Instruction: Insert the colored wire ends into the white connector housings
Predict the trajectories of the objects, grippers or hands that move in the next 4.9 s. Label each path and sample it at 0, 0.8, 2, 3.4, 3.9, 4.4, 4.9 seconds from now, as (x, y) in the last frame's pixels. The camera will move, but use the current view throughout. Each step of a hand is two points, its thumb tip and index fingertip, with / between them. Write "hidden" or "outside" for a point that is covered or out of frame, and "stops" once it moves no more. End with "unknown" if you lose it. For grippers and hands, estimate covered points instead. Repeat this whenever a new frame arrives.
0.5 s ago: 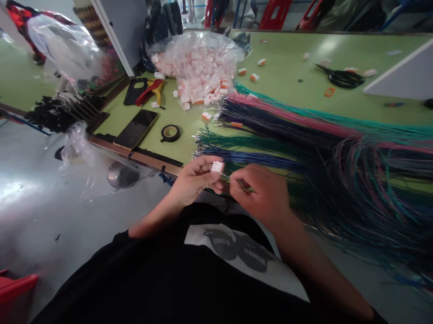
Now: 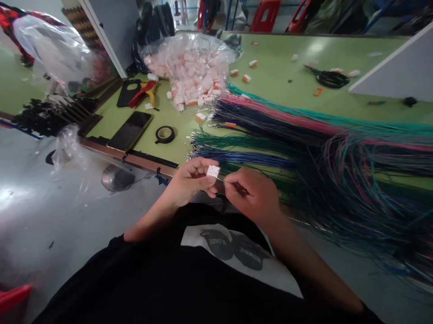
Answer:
white connector housing: (213, 171) (213, 182) (209, 168) (211, 168) (212, 172) (217, 170) (217, 171)
blue wire: (226, 183) (232, 190) hidden hidden hidden hidden hidden
dark wire: hidden (258, 134) (216, 169) (226, 176) stops
left hand: (220, 180)/(217, 167) (216, 191)/(218, 177) (214, 174)/(212, 163) (217, 174)/(212, 163) (219, 178)/(213, 166) (223, 176)/(219, 164) (223, 176)/(218, 165)
right hand: (229, 181)/(226, 191) (257, 140)/(248, 142) (214, 173)/(206, 168) (230, 174)/(233, 185) stops

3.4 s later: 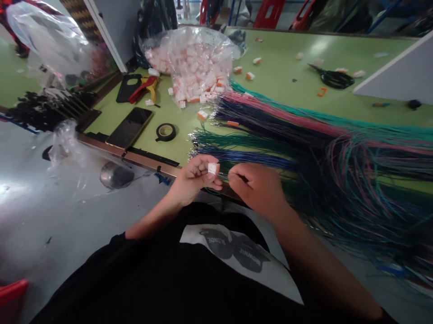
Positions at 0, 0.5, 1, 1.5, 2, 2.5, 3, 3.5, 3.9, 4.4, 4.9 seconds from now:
white connector housing: (213, 168) (215, 172) (219, 170) (219, 171) (220, 173) (221, 170) (215, 167) (214, 164) stops
black wire: hidden hidden hidden hidden hidden hidden (263, 129) (283, 109) (226, 157) (225, 164) (222, 165)
left hand: (220, 175)/(214, 163) (222, 179)/(216, 166) (226, 177)/(221, 164) (226, 177)/(221, 165) (226, 177)/(222, 167) (227, 175)/(223, 164) (221, 175)/(220, 163) (219, 171)/(217, 159) stops
right hand: (233, 175)/(235, 186) (233, 177)/(234, 186) (234, 176)/(234, 185) (235, 178)/(234, 189) (233, 179)/(232, 188) (232, 176)/(230, 183) (260, 131)/(257, 139) (279, 114)/(274, 115) (227, 159)/(219, 161) (229, 165)/(229, 173) (225, 167)/(228, 177)

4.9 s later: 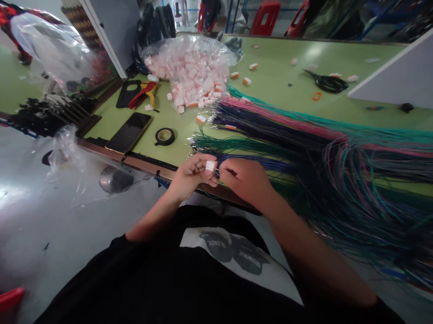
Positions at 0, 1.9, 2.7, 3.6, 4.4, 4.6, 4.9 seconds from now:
right hand: (223, 171)/(226, 180) (304, 118)/(298, 121) (265, 121)/(263, 119) (223, 128)/(231, 127) (234, 117)/(229, 117) (253, 134)/(248, 132) (258, 134)/(253, 134)

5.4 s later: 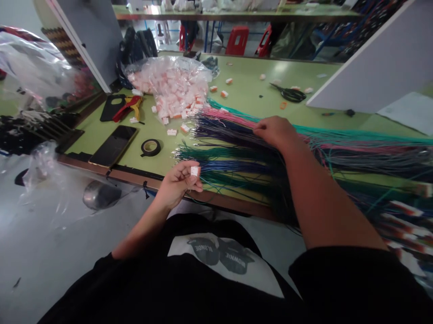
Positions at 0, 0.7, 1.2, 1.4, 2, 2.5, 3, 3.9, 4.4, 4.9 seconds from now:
gray wire: (255, 130) (252, 133) (268, 129) (283, 130) (205, 167) (212, 169) (209, 171) (203, 174) (202, 174) hidden
right hand: (252, 132)/(250, 134) (256, 142)/(251, 143) (267, 126)/(270, 135) (288, 115)/(293, 123) (207, 169)/(203, 170) (215, 168)/(215, 175) (210, 171)/(211, 179) (203, 174)/(204, 181) (205, 174)/(205, 179) (217, 143)/(215, 150)

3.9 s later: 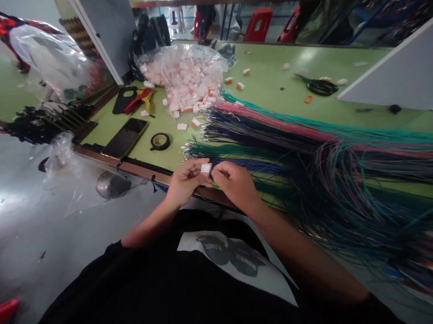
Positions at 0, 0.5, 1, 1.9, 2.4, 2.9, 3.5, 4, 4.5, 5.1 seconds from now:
gray wire: hidden hidden hidden (343, 89) (215, 163) (217, 166) (214, 167) (214, 167) hidden hidden
pink wire: hidden hidden hidden hidden hidden hidden hidden hidden (270, 112) (293, 117)
right hand: (213, 172)/(214, 179) (214, 173)/(215, 177) (230, 140)/(227, 148) (338, 92)/(323, 99) (218, 162)/(213, 167) (221, 167)/(221, 171) (218, 168)/(220, 174) (217, 167)/(217, 173) (266, 120)/(261, 126) (298, 115)/(293, 116)

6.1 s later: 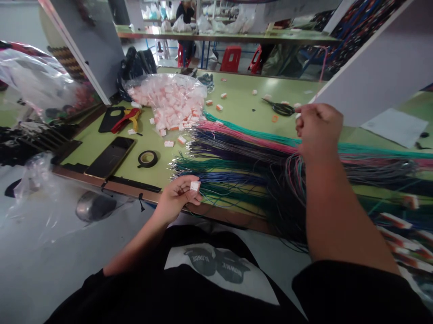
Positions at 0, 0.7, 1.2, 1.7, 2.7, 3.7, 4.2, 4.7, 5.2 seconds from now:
pink wire: hidden (250, 172) (243, 171) (244, 171) (243, 174) (254, 173) (255, 171) (256, 174) (242, 175)
teal wire: hidden hidden hidden hidden hidden (263, 134) (303, 119) (302, 121) (238, 152)

